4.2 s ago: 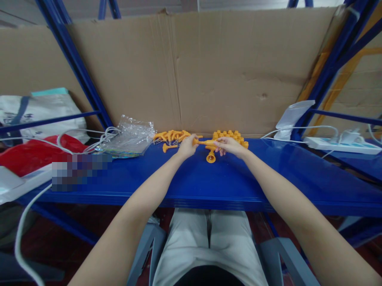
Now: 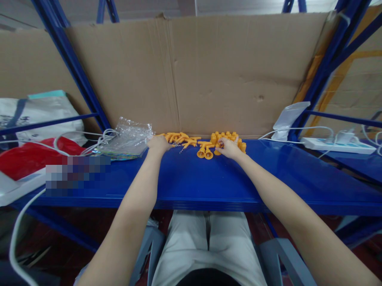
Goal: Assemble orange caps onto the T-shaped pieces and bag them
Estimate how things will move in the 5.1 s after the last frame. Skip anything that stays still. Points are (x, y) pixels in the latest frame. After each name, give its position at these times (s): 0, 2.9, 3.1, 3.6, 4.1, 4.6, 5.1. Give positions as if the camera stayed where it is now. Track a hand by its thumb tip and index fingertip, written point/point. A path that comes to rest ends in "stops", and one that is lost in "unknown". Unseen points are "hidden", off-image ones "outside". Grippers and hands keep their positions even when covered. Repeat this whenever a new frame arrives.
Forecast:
orange T-shaped piece: (189, 144) (189, 144) (189, 144) (192, 144) (195, 143) (198, 142) (200, 143)
left hand: (176, 146)/(165, 140) (167, 147)/(161, 143) (166, 143)/(163, 138) (191, 144)/(193, 141) (192, 144)/(195, 141) (194, 144)/(197, 140) (197, 145)/(200, 142)
right hand: (216, 147)/(215, 143) (216, 145)/(215, 138) (215, 145)/(214, 139) (214, 147)/(211, 139) (216, 145)/(212, 138) (217, 146)/(212, 138) (212, 146)/(207, 141)

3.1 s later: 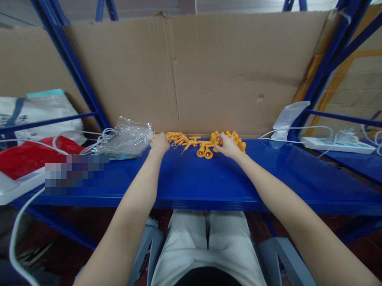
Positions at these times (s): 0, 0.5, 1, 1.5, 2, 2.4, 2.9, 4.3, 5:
orange T-shaped piece: (189, 145) (192, 143) (195, 142) (198, 142) stops
left hand: (165, 142)/(163, 137) (191, 144)/(193, 140) (192, 144)/(195, 140) (194, 143)/(197, 140) stops
right hand: (215, 145)/(214, 138) (214, 146)/(211, 138) (215, 145)/(212, 138) (217, 146)/(212, 138) (212, 146)/(207, 140) (211, 145)/(207, 141) (212, 146)/(209, 138) (213, 131)/(215, 145) (214, 130)/(216, 145)

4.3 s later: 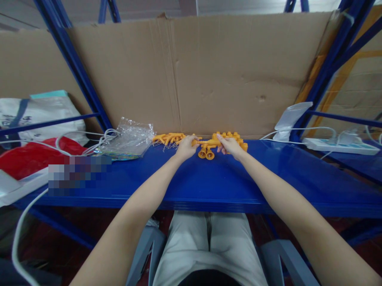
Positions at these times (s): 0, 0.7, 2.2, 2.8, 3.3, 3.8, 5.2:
orange T-shaped piece: (199, 142) (200, 142) (200, 143) (199, 142) (200, 143) (199, 142) (205, 149)
orange cap: (214, 142) (215, 142) (214, 143) (213, 143) (215, 144) (211, 143) (203, 152)
left hand: (196, 144)/(199, 141) (197, 144)/(200, 141) (197, 145)/(200, 141) (196, 144)/(198, 141) (197, 145)/(200, 142) (195, 145)/(197, 141) (209, 156)/(203, 153)
right hand: (215, 132)/(217, 146) (216, 131)/(218, 146) (214, 136)/(217, 146) (211, 141)/(216, 145) (215, 133)/(218, 147) (209, 142)/(212, 142) (206, 148)/(211, 152)

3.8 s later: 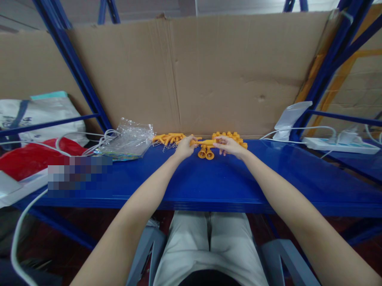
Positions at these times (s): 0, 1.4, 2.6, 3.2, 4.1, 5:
orange T-shaped piece: (199, 142) (205, 149) (204, 146) stops
orange cap: (211, 143) (203, 152) (201, 150) stops
left hand: (195, 145)/(197, 141) (209, 156)/(203, 153) (202, 156)/(204, 148) (203, 154)/(208, 150) (187, 150)/(191, 144) (192, 146)/(194, 146)
right hand: (209, 142)/(212, 142) (206, 148)/(211, 151) (208, 151)/(204, 151) (209, 152)/(209, 148) (226, 146)/(224, 144) (220, 150)/(221, 143)

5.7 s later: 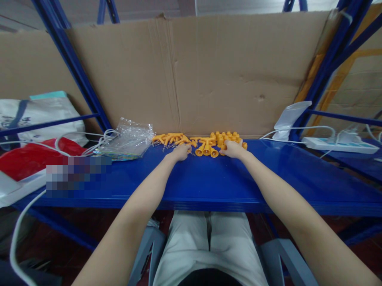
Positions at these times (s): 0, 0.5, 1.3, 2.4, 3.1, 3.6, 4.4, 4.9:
orange T-shaped piece: (192, 143) (199, 142) stops
orange cap: (224, 147) (217, 144) (218, 142) (215, 143) (213, 139) (214, 142) stops
left hand: (187, 152)/(190, 152) (197, 146)/(200, 145) (199, 146)/(203, 146) (198, 145)/(199, 139) (196, 143)/(196, 139) (198, 146)/(198, 141) stops
right hand: (220, 150)/(222, 146) (216, 147)/(213, 142) (218, 145)/(213, 140) (214, 145)/(209, 139) (214, 143)/(214, 135) (214, 142)/(216, 139) (212, 143)/(214, 141) (214, 139)/(219, 147)

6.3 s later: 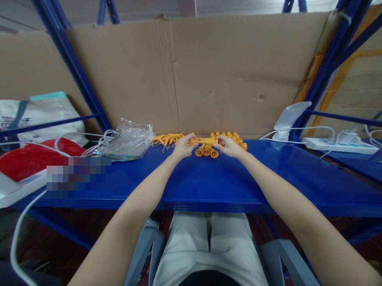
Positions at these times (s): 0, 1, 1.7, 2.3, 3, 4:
orange T-shaped piece: (197, 141) (198, 139) (199, 135) (201, 141) (205, 141) (205, 143)
orange cap: (213, 141) (213, 144) (213, 143) (203, 147) stops
left hand: (197, 144)/(197, 140) (195, 143)/(198, 138) (195, 142)/(197, 131) (197, 144)/(203, 143) (197, 145)/(202, 141) (196, 152)/(201, 149)
right hand: (211, 145)/(213, 142) (211, 141)/(216, 149) (213, 135)/(214, 143) (209, 148)/(207, 147) (209, 148)/(207, 149) (212, 155)/(204, 149)

